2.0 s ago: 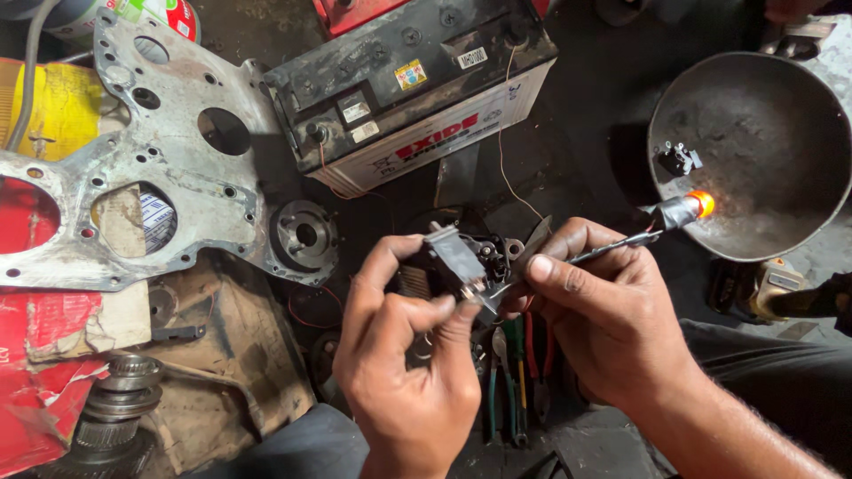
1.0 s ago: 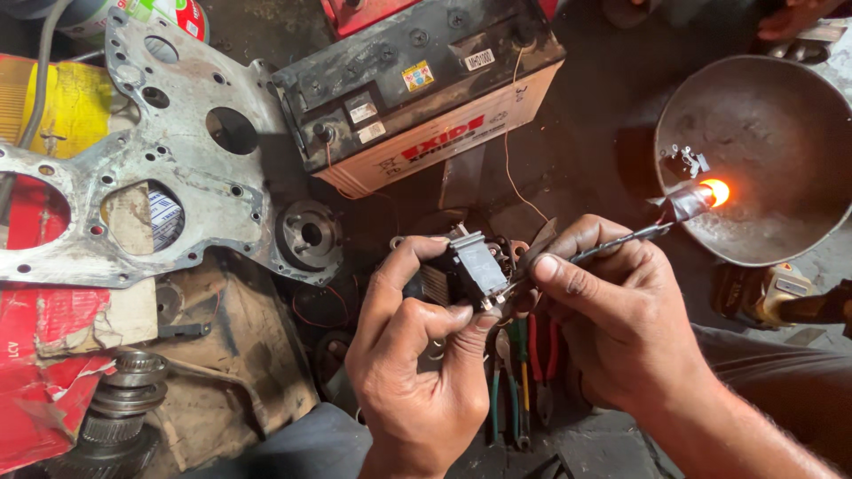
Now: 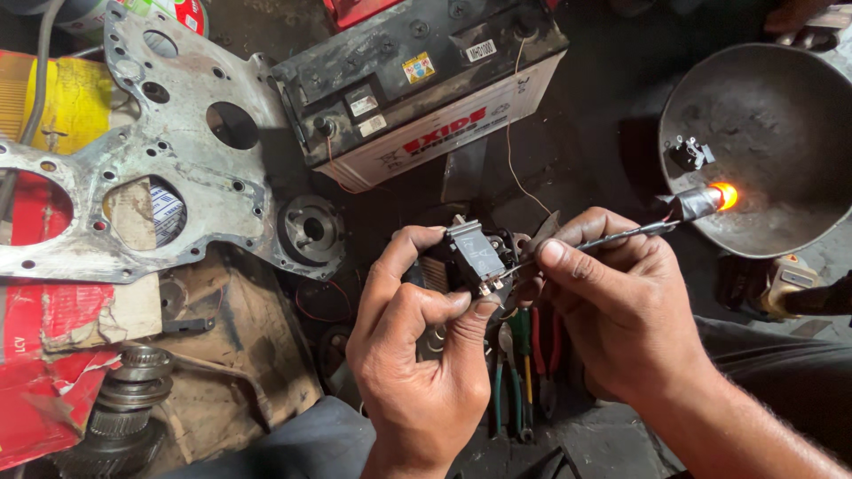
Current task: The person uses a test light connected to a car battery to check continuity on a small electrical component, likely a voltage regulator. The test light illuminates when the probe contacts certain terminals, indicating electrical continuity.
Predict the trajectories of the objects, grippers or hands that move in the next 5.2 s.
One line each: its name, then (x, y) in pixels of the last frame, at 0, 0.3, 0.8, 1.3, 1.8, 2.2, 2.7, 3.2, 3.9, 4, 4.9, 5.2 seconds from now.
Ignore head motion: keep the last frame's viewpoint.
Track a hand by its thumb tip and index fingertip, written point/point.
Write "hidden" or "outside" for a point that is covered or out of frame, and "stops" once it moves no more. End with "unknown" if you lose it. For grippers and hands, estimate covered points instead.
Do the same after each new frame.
black and grey voltage regulator: (473, 257) (464, 256) (463, 255) (470, 264) (474, 264) (471, 264) (472, 260) (479, 267) (498, 304) (496, 303) (460, 279) (453, 275)
test light with amber bulb: (676, 216) (680, 224) (663, 226) (661, 218) (656, 248) (656, 249) (661, 237) (627, 228) (635, 189) (636, 194) (655, 197) (641, 188)
left hand: (493, 291)/(457, 313) (487, 290)/(449, 309) (486, 290)/(449, 309) (493, 295)/(458, 315) (495, 297)/(466, 318) (495, 299)/(466, 313) (495, 298)/(463, 311) (505, 299)/(464, 319) (536, 327)/(473, 358) (532, 328)/(470, 358) (488, 309)/(438, 335) (473, 297)/(439, 328)
right hand: (554, 244)/(557, 252) (548, 250)/(548, 252) (546, 254)/(541, 255) (558, 252)/(550, 251) (560, 260)/(541, 260) (549, 258)/(537, 257) (555, 257)/(547, 250) (561, 265)/(549, 261) (574, 294)/(568, 288) (572, 296)/(567, 290) (571, 266)/(558, 258) (553, 282)/(526, 281)

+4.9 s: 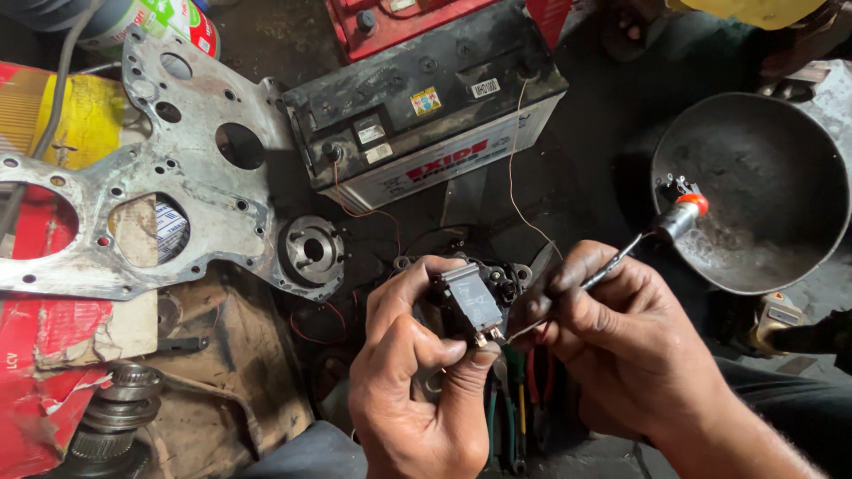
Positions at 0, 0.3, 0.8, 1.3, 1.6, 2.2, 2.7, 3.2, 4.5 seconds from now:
black and grey voltage regulator: (470, 302) (462, 298) (486, 309) (484, 311) (484, 309) (484, 310) (483, 310) (468, 302) (457, 291)
test light with amber bulb: (659, 230) (645, 221) (585, 230) (589, 230) (590, 229) (596, 229) (596, 228) (596, 226) (651, 230)
left hand: (497, 333)/(447, 358) (481, 321)/(447, 350) (484, 337)/(470, 356) (485, 335)/(470, 364) (486, 333)/(468, 363) (487, 335)/(468, 365) (485, 334)/(463, 364) (478, 325)/(454, 351) (483, 316)/(448, 348)
right hand: (577, 293)/(564, 285) (559, 308)/(532, 307) (530, 328)/(508, 329) (530, 328)/(507, 328) (531, 329)/(508, 329) (529, 330)/(507, 333) (529, 322)/(510, 328) (528, 320)/(509, 321) (534, 306)/(523, 277)

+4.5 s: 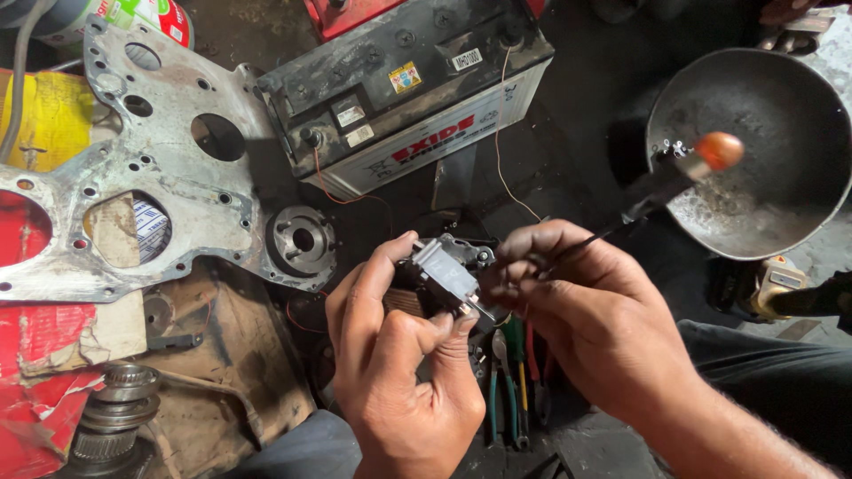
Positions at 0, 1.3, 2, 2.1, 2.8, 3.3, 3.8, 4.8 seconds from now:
black and grey voltage regulator: (442, 275) (452, 277) (463, 280) (465, 280) (464, 279) (467, 288) (475, 288) (474, 286)
test light with amber bulb: (644, 200) (587, 224) (536, 196) (539, 195) (542, 192) (546, 191) (543, 190) (533, 212)
left hand: (470, 300)/(434, 335) (479, 303)/(443, 335) (465, 307)/(452, 319) (465, 307)/(455, 315) (465, 307)/(452, 319) (474, 307)/(469, 317) (467, 319)/(479, 315) (479, 321)/(474, 317)
right hand: (526, 286)/(513, 256) (528, 268)/(522, 261) (518, 294)/(503, 299) (512, 291)/(500, 298) (510, 292)/(505, 298) (512, 302)/(512, 306) (518, 301)/(512, 307) (505, 286)/(500, 303)

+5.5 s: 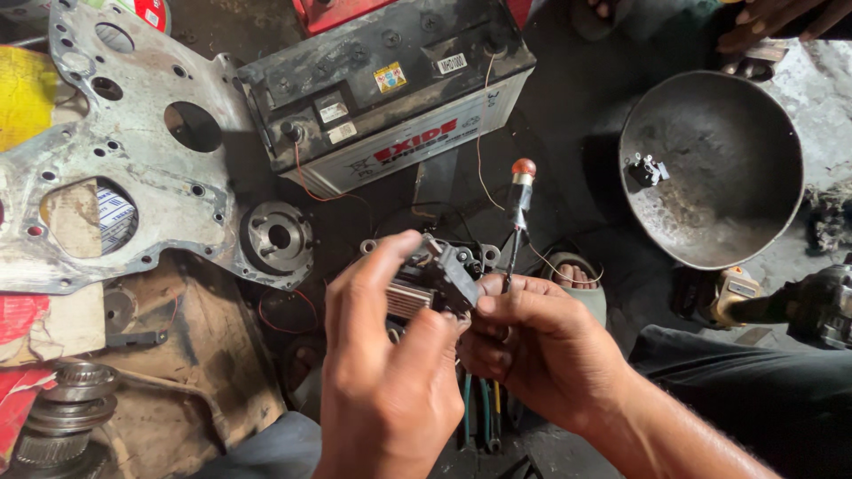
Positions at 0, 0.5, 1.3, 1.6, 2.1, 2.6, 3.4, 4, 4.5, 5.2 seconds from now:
black and grey voltage regulator: (439, 282) (416, 273) (407, 267) (419, 267) (422, 273) (426, 273) (426, 275) (426, 278) (438, 279) (441, 287)
test light with amber bulb: (519, 213) (519, 210) (599, 172) (601, 220) (598, 230) (573, 234) (599, 253) (601, 260) (575, 258) (557, 244)
left hand: (448, 322)/(440, 313) (438, 311)/(401, 328) (425, 298)/(387, 317) (436, 305)/(398, 322) (445, 307)/(409, 323) (451, 307)/(411, 324) (442, 307)/(422, 313) (457, 307)/(417, 327) (467, 311)/(421, 328) (470, 316)/(424, 345)
right hand: (491, 298)/(493, 314) (488, 300)/(472, 308) (499, 278)/(492, 245) (502, 262)/(497, 252) (500, 267)/(492, 260) (499, 272)/(488, 268) (501, 277)/(494, 273) (501, 285)/(496, 278) (503, 284)/(493, 285) (509, 261)/(484, 273)

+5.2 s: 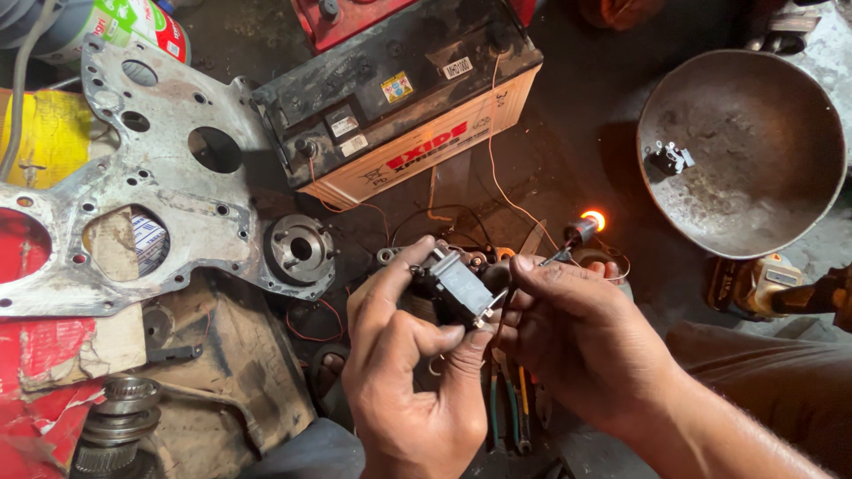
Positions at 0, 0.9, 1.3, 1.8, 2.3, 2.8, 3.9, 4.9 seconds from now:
black and grey voltage regulator: (458, 289) (442, 282) (456, 283) (477, 276) (510, 241) (515, 264) (492, 283) (491, 290)
test light with amber bulb: (574, 238) (567, 227) (567, 222) (574, 218) (592, 189) (585, 163) (580, 176) (573, 175)
thin reddish battery lead wire: (381, 213) (380, 215) (375, 216) (355, 220) (337, 224) (321, 227) (336, 225) (337, 225)
left hand: (488, 317)/(443, 347) (473, 309)/(435, 337) (485, 319)/(443, 344) (489, 320)/(465, 321) (485, 233)/(484, 223) (433, 272)/(435, 261) (436, 281)/(432, 267) (429, 284)/(428, 299)
right hand: (526, 258)/(501, 272) (521, 264)/(485, 282) (522, 262)/(496, 278) (531, 263)/(509, 272) (562, 212)/(528, 248) (578, 212)/(553, 230) (550, 233)/(526, 247) (540, 235)/(519, 249)

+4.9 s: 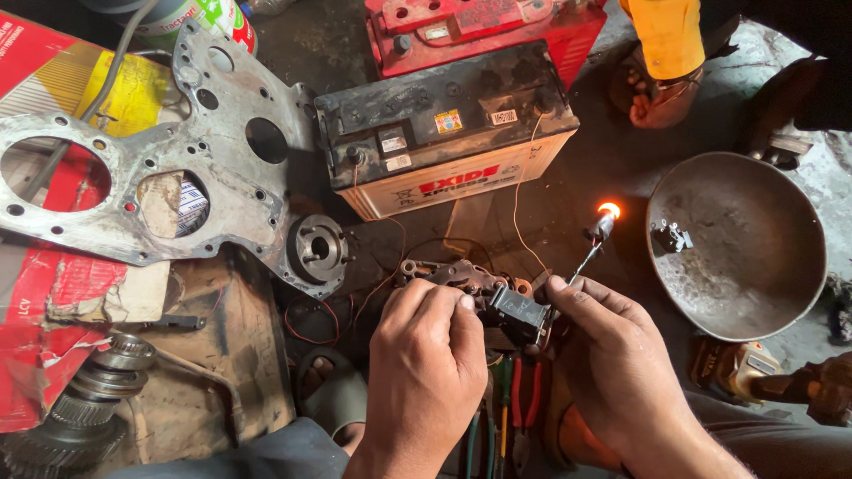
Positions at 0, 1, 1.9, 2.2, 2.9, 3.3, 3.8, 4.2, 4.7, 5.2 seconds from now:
black and grey voltage regulator: (515, 317) (542, 311) (538, 309) (547, 303) (547, 298) (550, 302) (564, 282) (560, 287) (545, 303) (573, 314)
test light with amber bulb: (599, 234) (582, 241) (588, 243) (597, 247) (595, 240) (589, 244) (592, 246) (588, 245) (586, 241) (565, 228)
left hand: (467, 299)/(462, 312) (478, 309)/(482, 305) (480, 309)/(479, 307) (517, 333)/(524, 319) (531, 339)/(537, 299) (517, 328)/(520, 290) (507, 331)/(500, 284) (500, 324)/(486, 283) (496, 332)/(488, 287) (511, 342)/(523, 321)
right hand: (562, 279)/(542, 288) (592, 269)/(571, 280) (592, 267)/(567, 280) (596, 266)/(574, 272) (591, 271)/(574, 288) (591, 269)/(566, 277) (613, 253)/(590, 263) (608, 256)/(583, 267) (599, 258)/(572, 271) (604, 258)/(584, 261)

